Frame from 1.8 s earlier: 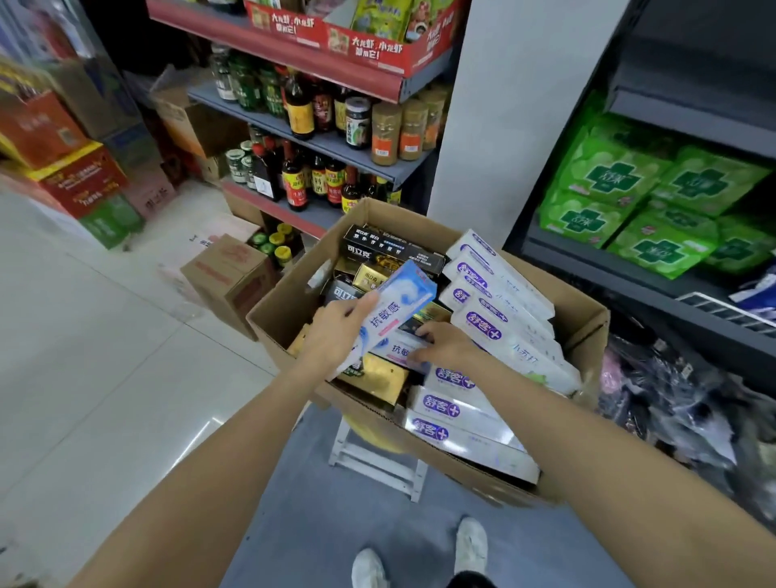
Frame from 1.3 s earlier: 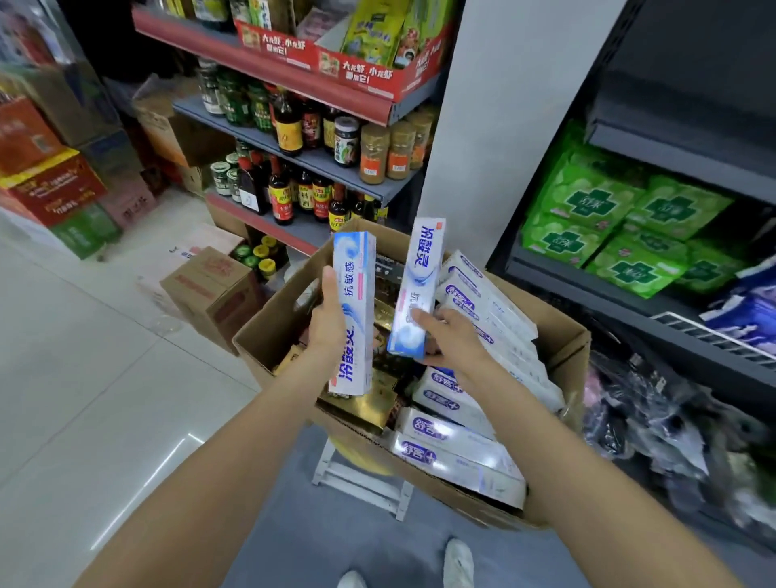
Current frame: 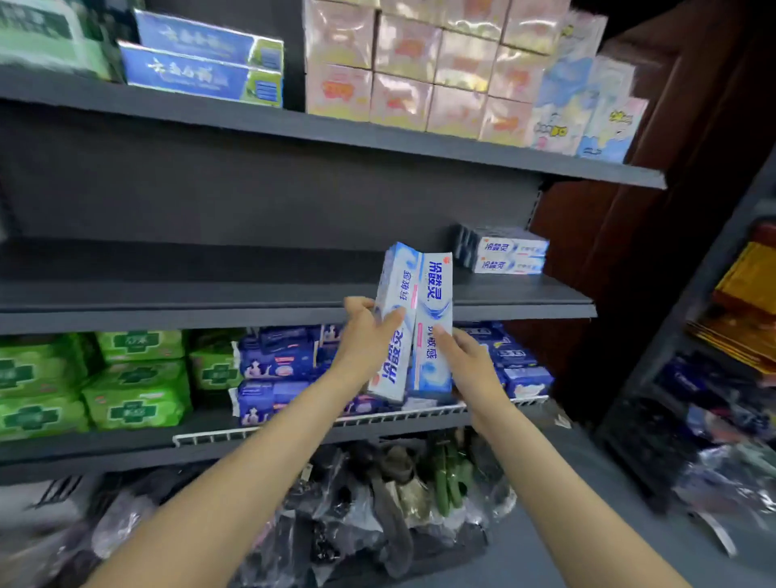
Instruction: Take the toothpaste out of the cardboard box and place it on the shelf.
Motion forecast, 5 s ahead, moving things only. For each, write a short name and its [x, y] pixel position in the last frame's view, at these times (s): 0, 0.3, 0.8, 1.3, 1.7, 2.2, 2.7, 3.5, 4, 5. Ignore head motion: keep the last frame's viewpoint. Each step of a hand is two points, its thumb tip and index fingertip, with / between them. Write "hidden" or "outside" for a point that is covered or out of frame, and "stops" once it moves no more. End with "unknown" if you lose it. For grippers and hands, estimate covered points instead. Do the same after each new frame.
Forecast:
blue and white toothpaste box: [395, 321] [474, 260] [516, 248] [514, 247] [514, 241] [517, 249] [524, 249] hidden hidden hidden
blue and white toothpaste box: [433, 323] [530, 271] [570, 233] [545, 232] [528, 259] [527, 265] [531, 264] hidden hidden hidden
left hand: [399, 305]/[376, 307] [476, 263]/[462, 255] [519, 264]/[517, 250] [503, 256]/[490, 241] [485, 239]/[478, 244] [498, 245]/[484, 240] [496, 256]/[478, 235] [286, 356]/[276, 353] outside outside
right hand: [433, 329]/[423, 338] [527, 279]/[519, 282] [563, 243]/[560, 238] [544, 242]/[539, 235] [533, 250]/[521, 233] [532, 251]/[520, 235] [527, 253]/[516, 236] [326, 355]/[317, 360] outside outside

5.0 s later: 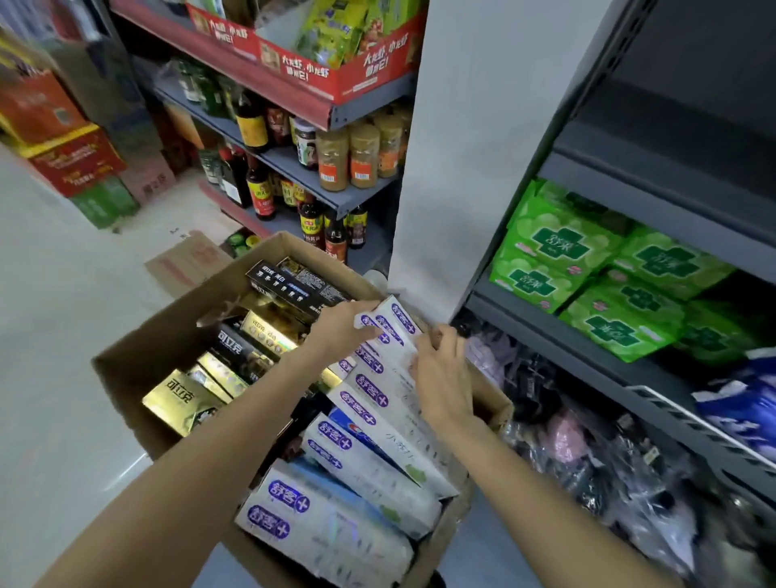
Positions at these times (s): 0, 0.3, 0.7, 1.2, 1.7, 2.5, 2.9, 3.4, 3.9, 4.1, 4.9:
white toothpaste box with purple logo: [400, 346] [400, 346] [395, 365] [438, 306] [768, 324] outside outside outside outside outside outside
white toothpaste box with purple logo: [415, 331] [415, 331] [415, 347] [502, 311] outside outside outside outside outside outside outside
left hand: [380, 325]/[383, 302] [377, 327]/[377, 299] [353, 349]/[365, 312] [418, 198]/[419, 201] outside outside outside outside outside outside outside
right hand: [423, 360]/[420, 329] [411, 347]/[415, 323] [392, 339]/[407, 334] [528, 263]/[509, 259] outside outside outside outside outside outside outside

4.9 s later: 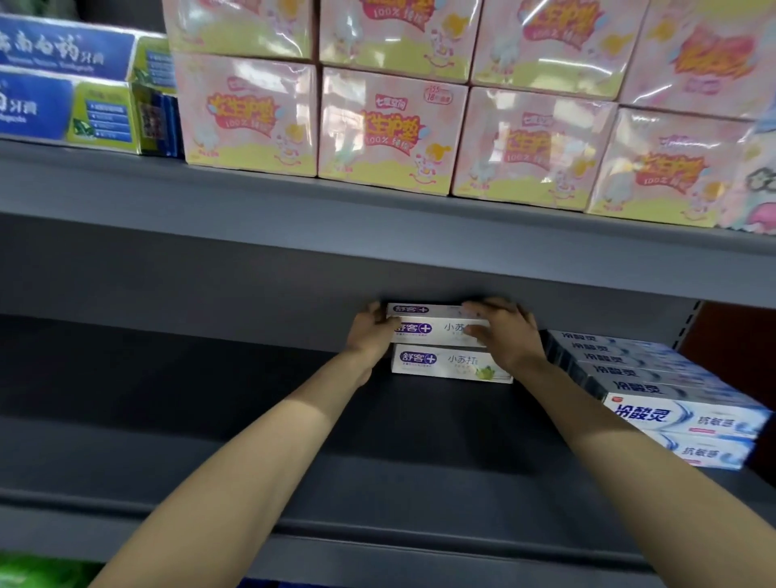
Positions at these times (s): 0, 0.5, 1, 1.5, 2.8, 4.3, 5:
white toothpaste box with purple logo: hidden hidden hidden hidden outside outside [323, 432]
white toothpaste box with purple logo: hidden hidden hidden hidden outside outside [399, 361]
left hand: [399, 321]/[399, 309] [403, 333]/[406, 308] [406, 339]/[399, 304] [366, 341]/[372, 332] outside outside [304, 421]/[296, 390]
right hand: [466, 324]/[464, 301] [471, 328]/[465, 307] [457, 344]/[455, 307] [397, 351]/[392, 331] outside outside [417, 395]/[433, 366]

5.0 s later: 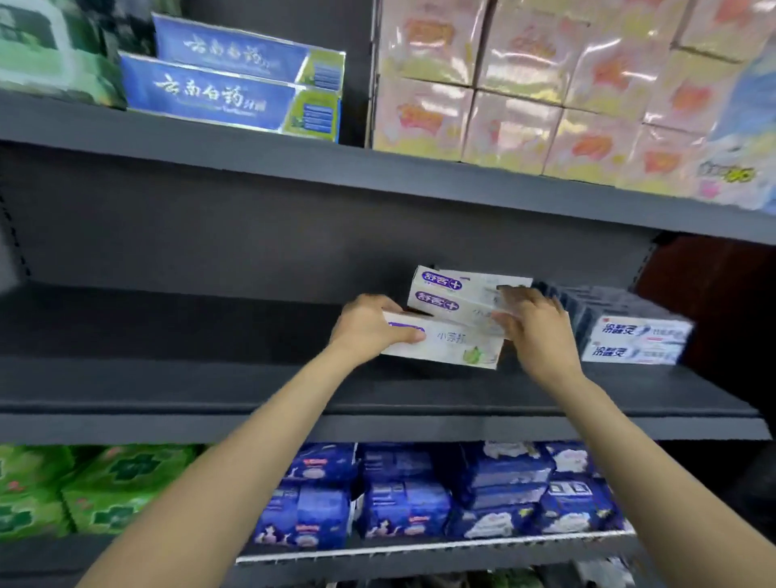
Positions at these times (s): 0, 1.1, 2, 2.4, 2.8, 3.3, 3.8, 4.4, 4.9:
white toothpaste box with purple logo: [439, 342] [491, 312] [483, 302] stops
white toothpaste box with purple logo: [470, 297] [502, 271] [484, 321] stops
left hand: [425, 336]/[407, 318] [470, 306]/[463, 292] [461, 303]/[458, 300] [463, 312]/[461, 295] [449, 338]/[442, 332] outside outside outside unknown
right hand: [498, 314]/[502, 296] [531, 281]/[531, 266] [499, 316]/[491, 302] [494, 314]/[488, 302] [458, 338]/[444, 335] outside outside outside outside

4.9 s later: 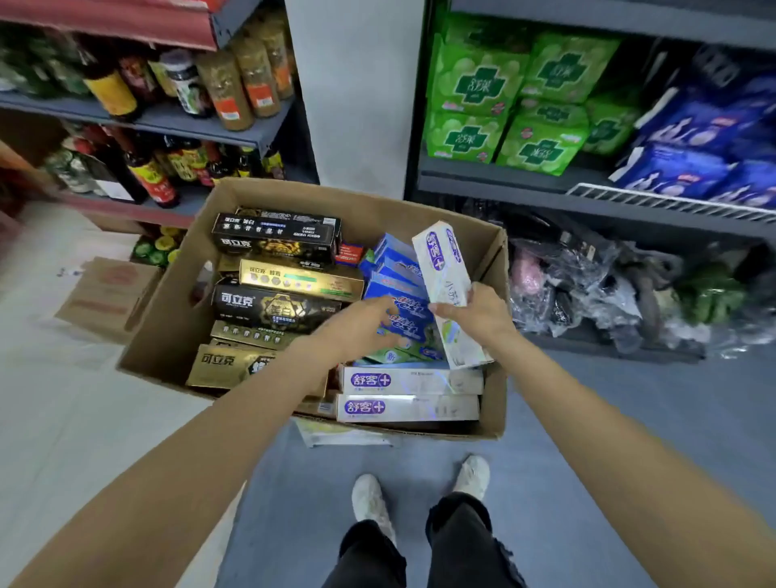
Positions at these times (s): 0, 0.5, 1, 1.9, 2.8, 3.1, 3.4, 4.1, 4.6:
white toothpaste box with purple logo: [452, 295] [481, 294] [557, 249] outside outside outside outside outside outside
white toothpaste box with purple logo: [411, 381] [405, 352] [478, 245] outside outside outside outside outside outside
left hand: [406, 341]/[396, 312] [423, 345]/[408, 339] [473, 214]/[481, 234] outside outside outside outside outside outside
right hand: [429, 302]/[454, 299] [459, 297]/[479, 293] [545, 233]/[530, 241] outside outside outside outside outside outside

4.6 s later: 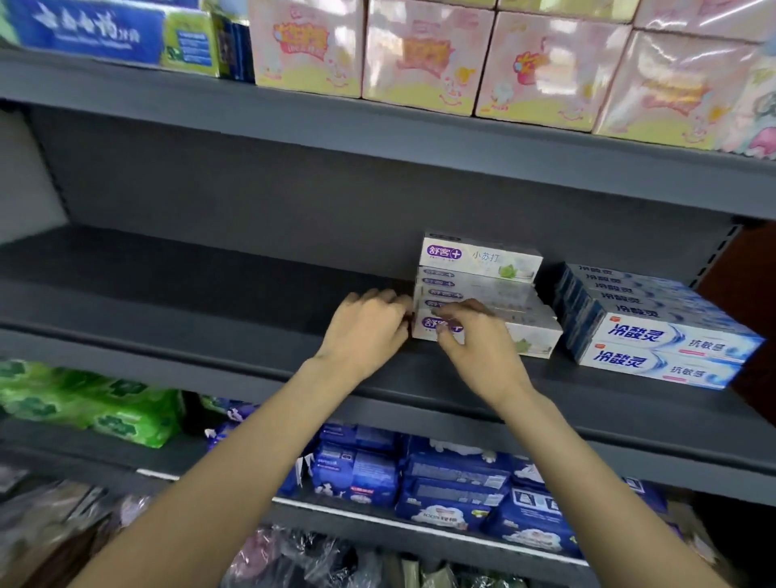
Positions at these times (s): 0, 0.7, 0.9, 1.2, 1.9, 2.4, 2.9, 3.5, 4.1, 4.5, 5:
white toothpaste box with purple logo: outside outside outside outside outside outside [154, 374] [468, 258] [487, 265] stops
left hand: [406, 312]/[408, 298] outside outside outside outside outside [138, 372]/[154, 330] [433, 256]/[436, 237] [444, 257]/[445, 233] [422, 262]/[429, 234] [158, 424]/[166, 429]
right hand: [439, 326]/[430, 309] outside outside outside outside outside [192, 375]/[216, 331] [477, 256]/[482, 235] [493, 263]/[491, 244] [458, 267]/[450, 258] [221, 425]/[215, 424]

